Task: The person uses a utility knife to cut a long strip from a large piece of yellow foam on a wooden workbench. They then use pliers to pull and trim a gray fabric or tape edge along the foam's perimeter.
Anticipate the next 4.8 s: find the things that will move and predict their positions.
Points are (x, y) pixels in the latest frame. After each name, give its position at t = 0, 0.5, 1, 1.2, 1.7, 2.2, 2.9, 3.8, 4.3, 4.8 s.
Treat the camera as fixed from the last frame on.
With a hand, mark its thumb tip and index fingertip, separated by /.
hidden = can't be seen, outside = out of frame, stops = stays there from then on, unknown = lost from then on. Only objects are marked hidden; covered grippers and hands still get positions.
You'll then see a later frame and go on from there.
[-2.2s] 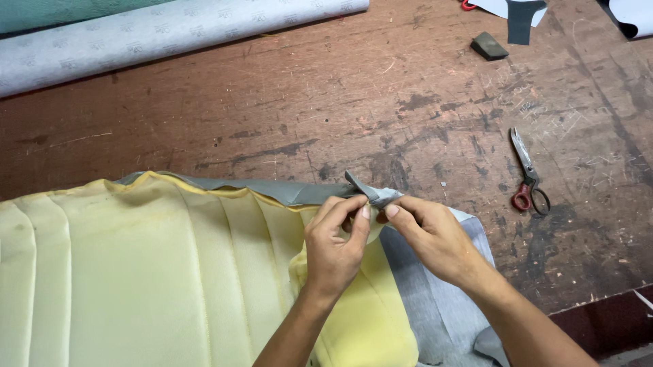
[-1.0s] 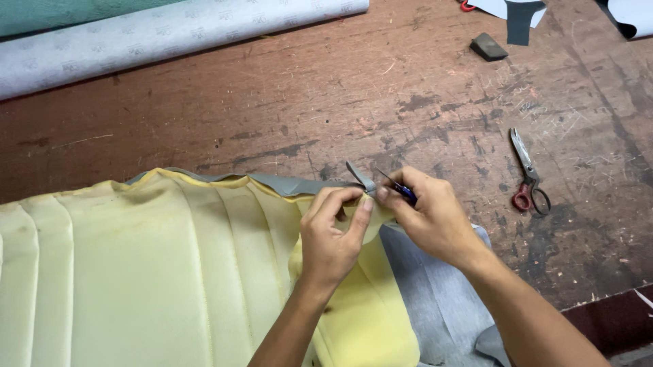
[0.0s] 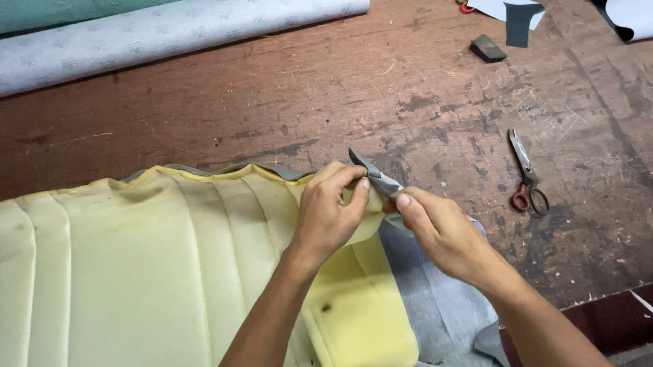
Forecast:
blue-handled thread snips: hidden hidden hidden hidden hidden (414, 183) (391, 152) hidden hidden hidden
right hand: (405, 198)/(396, 214) (397, 183)/(396, 200) (394, 183)/(394, 197) (390, 184)/(390, 197) (389, 184)/(386, 199) (396, 181)/(401, 167) (376, 159)/(380, 166) (396, 173)/(394, 182) (391, 170)/(393, 178) (385, 172)/(392, 180)

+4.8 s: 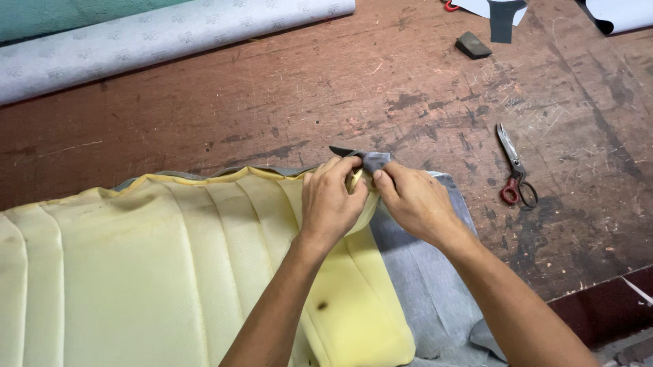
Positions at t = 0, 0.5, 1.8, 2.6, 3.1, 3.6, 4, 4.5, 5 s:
right hand: (378, 173)/(385, 182) (378, 168)/(393, 153) (395, 172)/(394, 182) (387, 175)/(391, 189) (385, 176)/(385, 182) (384, 179)/(387, 189) stops

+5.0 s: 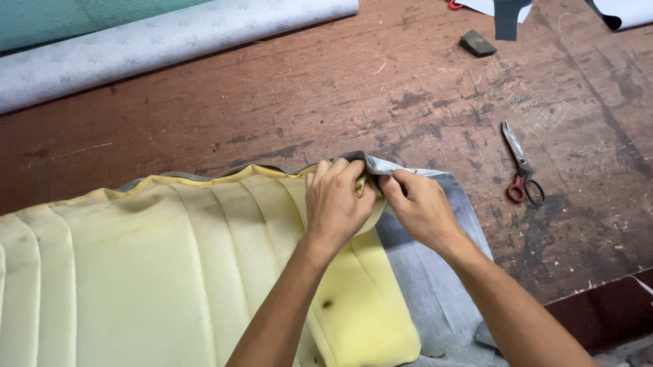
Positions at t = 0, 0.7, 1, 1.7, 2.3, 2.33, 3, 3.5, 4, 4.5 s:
blue-handled thread snips: hidden (410, 186) (402, 140) (405, 159) hidden hidden hidden hidden (398, 151) hidden
right hand: (384, 177)/(387, 186) (389, 183)/(397, 178) (385, 146)/(387, 154) (393, 156)/(395, 152) (393, 183)/(385, 182) (394, 183)/(385, 182) (384, 179)/(387, 183) (388, 180)/(389, 181) (382, 149)/(385, 154) (395, 194)/(387, 194)

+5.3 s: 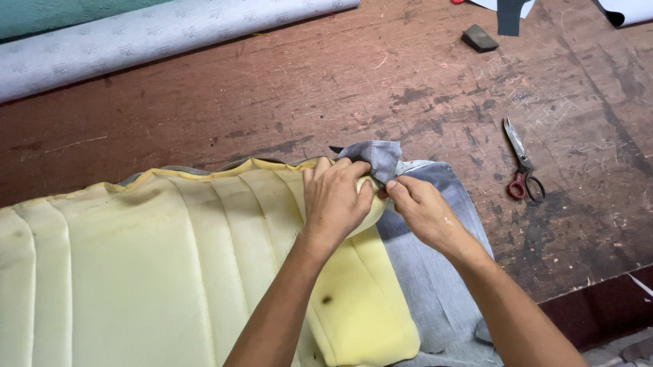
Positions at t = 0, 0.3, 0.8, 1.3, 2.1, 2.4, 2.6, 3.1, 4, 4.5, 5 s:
blue-handled thread snips: hidden hidden (407, 178) (399, 150) hidden hidden hidden hidden (392, 173) (396, 163) (380, 193)
left hand: (369, 184)/(367, 170) (368, 185)/(367, 167) (370, 187)/(368, 171) (375, 188)/(370, 186) (370, 197)/(366, 188) (369, 200)/(367, 189) (369, 201)/(367, 189) (368, 201)/(364, 191) (373, 195)/(367, 190) (373, 195)/(369, 190) (369, 198)/(366, 186)
right hand: (390, 183)/(382, 198) (386, 181)/(383, 192) (391, 171)/(402, 164) (380, 154)/(382, 163) (401, 187)/(394, 191) (391, 197)/(390, 208) (390, 195)/(392, 209) (382, 193)/(394, 209) (374, 168)/(383, 171) (376, 167)/(382, 171) (383, 194)/(390, 197)

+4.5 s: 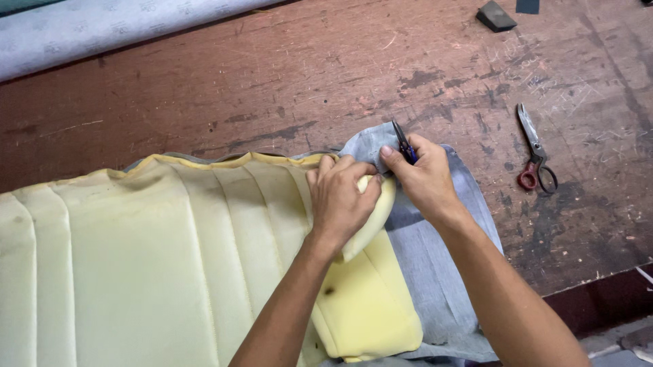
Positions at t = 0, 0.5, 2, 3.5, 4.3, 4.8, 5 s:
blue-handled thread snips: (405, 146) (388, 177) (404, 163) (402, 166) (386, 171) (399, 161) (401, 159)
left hand: (380, 179)/(376, 174) (376, 182)/(373, 170) (374, 188)/(375, 175) (386, 188)/(367, 183) (374, 186)/(368, 171) (387, 190)/(363, 186) (391, 198)/(365, 202)
right hand: (384, 149)/(390, 154) (391, 179)/(397, 181) (386, 163)/(395, 164) (387, 166)/(386, 171) (386, 181)/(385, 160) (382, 164)/(389, 167) (384, 162)/(390, 165)

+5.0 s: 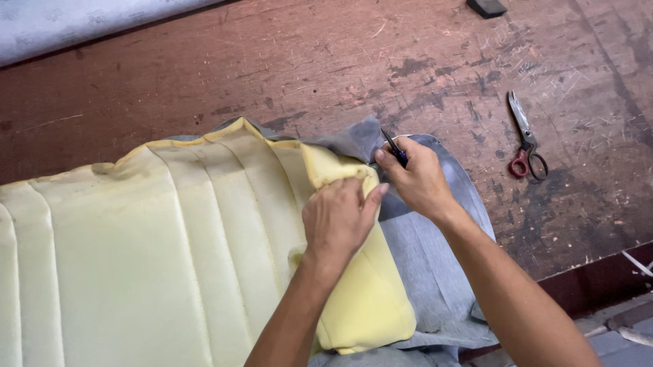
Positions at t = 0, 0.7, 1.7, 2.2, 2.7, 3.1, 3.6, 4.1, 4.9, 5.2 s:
blue-handled thread snips: (396, 150) (401, 153) (380, 155) (372, 164) (373, 159) (397, 165) (378, 146) (390, 139) (369, 162) (365, 164)
left hand: (386, 190)/(359, 194) (369, 154)/(367, 156) (368, 172)/(360, 162) (354, 161)/(356, 157) (354, 163)/(356, 160) (345, 153)/(357, 164) (353, 155)/(357, 168) (356, 164)/(363, 169) (358, 168)/(363, 171) (358, 169)/(362, 170)
right hand: (378, 153)/(384, 156) (406, 156)/(395, 159) (381, 154)/(381, 171) (377, 162)/(373, 178) (376, 156)/(374, 172) (378, 156)/(380, 148) (366, 146)/(371, 147) (375, 135)/(380, 137) (375, 161)/(386, 173) (372, 160)/(383, 171)

